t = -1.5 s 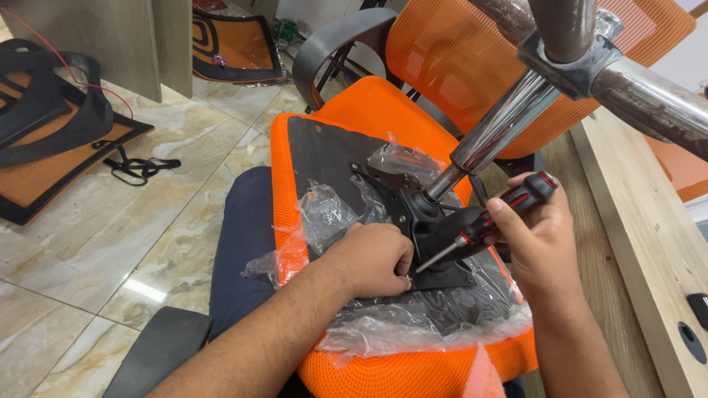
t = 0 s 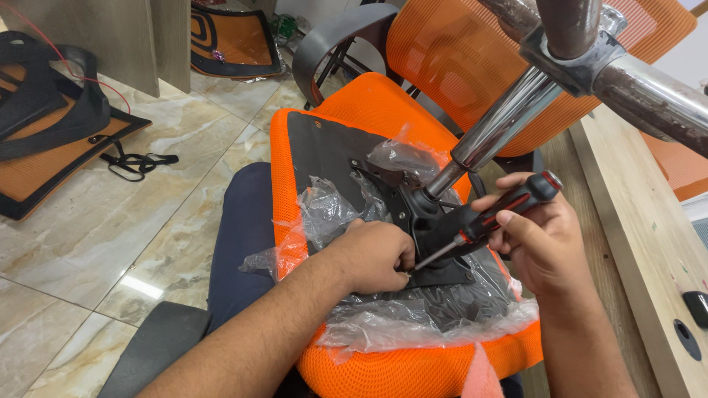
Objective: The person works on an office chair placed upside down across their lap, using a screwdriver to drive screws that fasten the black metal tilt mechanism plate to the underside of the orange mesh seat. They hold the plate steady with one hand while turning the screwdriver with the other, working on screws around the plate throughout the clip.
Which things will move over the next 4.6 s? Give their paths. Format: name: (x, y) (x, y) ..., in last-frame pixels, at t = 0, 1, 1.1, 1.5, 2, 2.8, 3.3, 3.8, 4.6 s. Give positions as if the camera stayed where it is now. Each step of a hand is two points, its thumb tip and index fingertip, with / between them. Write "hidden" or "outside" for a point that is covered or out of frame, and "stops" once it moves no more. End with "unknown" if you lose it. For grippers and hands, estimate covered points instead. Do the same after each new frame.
right hand: (501, 212)/(508, 187) (496, 221)/(497, 191) (488, 217)/(499, 194) (493, 224)/(499, 194) (492, 215)/(499, 194) (497, 222)/(497, 191) (494, 221)/(490, 192) (482, 211)/(481, 199) (488, 224)/(485, 193)

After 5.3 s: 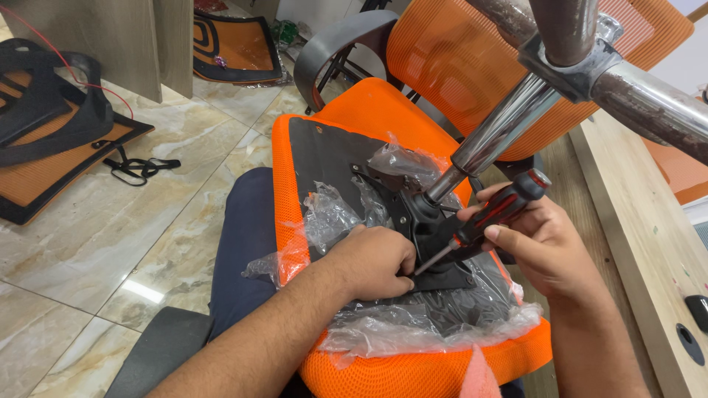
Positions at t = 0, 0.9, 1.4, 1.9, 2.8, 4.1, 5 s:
right hand: (492, 230)/(486, 194) (480, 216)/(498, 201) (496, 229)/(495, 204) (497, 236)/(492, 198) (472, 216)/(480, 218) (479, 218)/(488, 210) (482, 221)/(490, 212)

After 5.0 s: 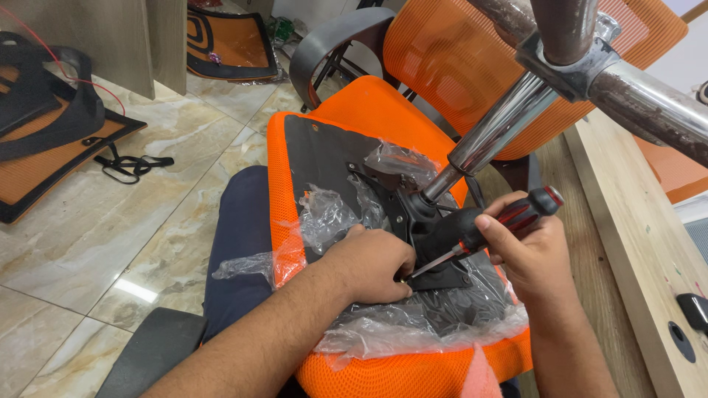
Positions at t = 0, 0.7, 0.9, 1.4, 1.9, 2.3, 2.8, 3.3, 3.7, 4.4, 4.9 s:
right hand: (481, 222)/(488, 213) (494, 245)/(491, 208) (488, 221)/(488, 203) (492, 243)/(491, 215) (491, 245)/(491, 215) (498, 246)/(493, 216) (489, 244)/(485, 228) (492, 241)/(493, 223) (501, 254)/(496, 225) (484, 221)/(491, 229) (480, 237)/(487, 218)

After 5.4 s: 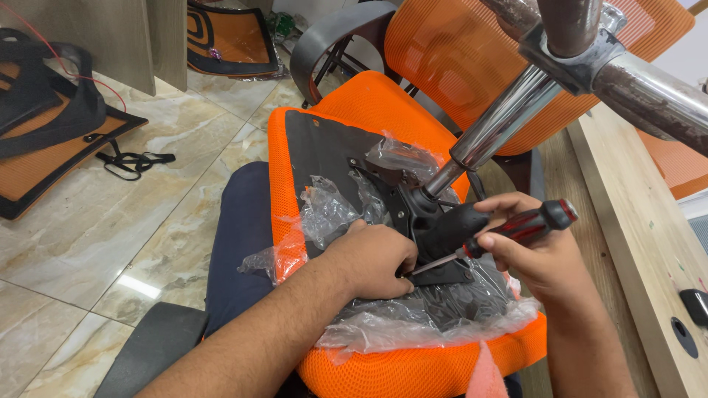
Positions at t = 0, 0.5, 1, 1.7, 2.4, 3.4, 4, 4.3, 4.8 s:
red and black screwdriver: (493, 238) (494, 236) (485, 230) (473, 229) (468, 233) stops
right hand: (483, 242)/(483, 209) (487, 238)/(484, 211) (478, 239)/(485, 202) (460, 237)/(470, 207) (442, 249)/(452, 225) (446, 251)/(447, 229) (447, 250)/(445, 231) (451, 250)/(448, 226) (448, 250)/(443, 224)

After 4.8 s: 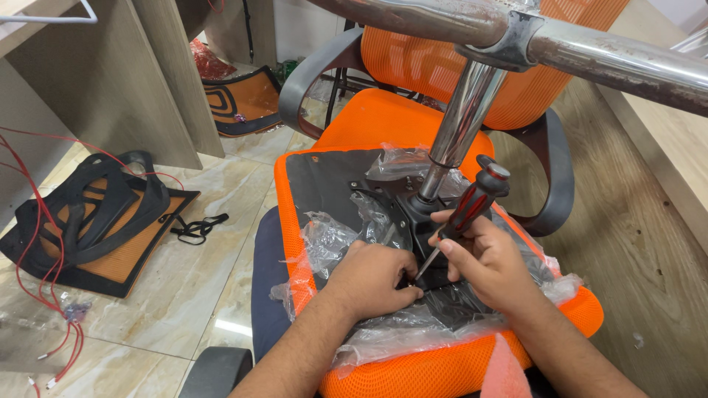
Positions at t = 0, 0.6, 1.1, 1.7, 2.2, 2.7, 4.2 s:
red and black screwdriver: (461, 221) (459, 219) (468, 225) (462, 221) (471, 225) (475, 228) (459, 220)
right hand: (445, 246)/(437, 221) (451, 244)/(444, 217) (448, 251)/(441, 217) (453, 248)/(444, 216) (449, 250)/(447, 217) (445, 246)/(450, 231) (447, 240)/(441, 213)

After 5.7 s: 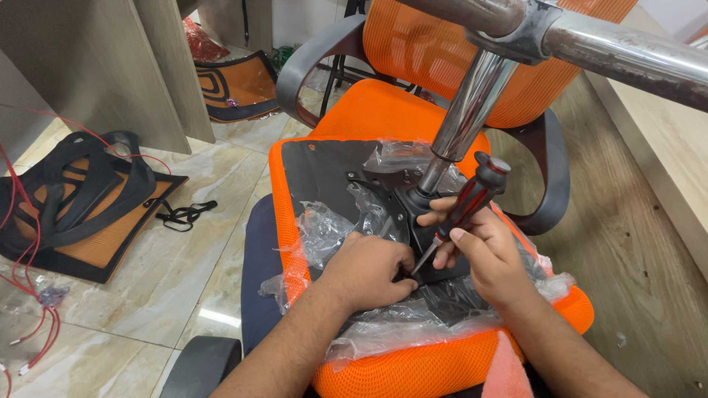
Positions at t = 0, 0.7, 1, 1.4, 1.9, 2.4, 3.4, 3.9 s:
right hand: (453, 230)/(443, 209) (437, 234)/(442, 212) (444, 236)/(443, 206) (433, 230)/(447, 216) (438, 230)/(449, 208) (444, 235)/(449, 207) (437, 235)/(444, 208) (445, 237)/(445, 216)

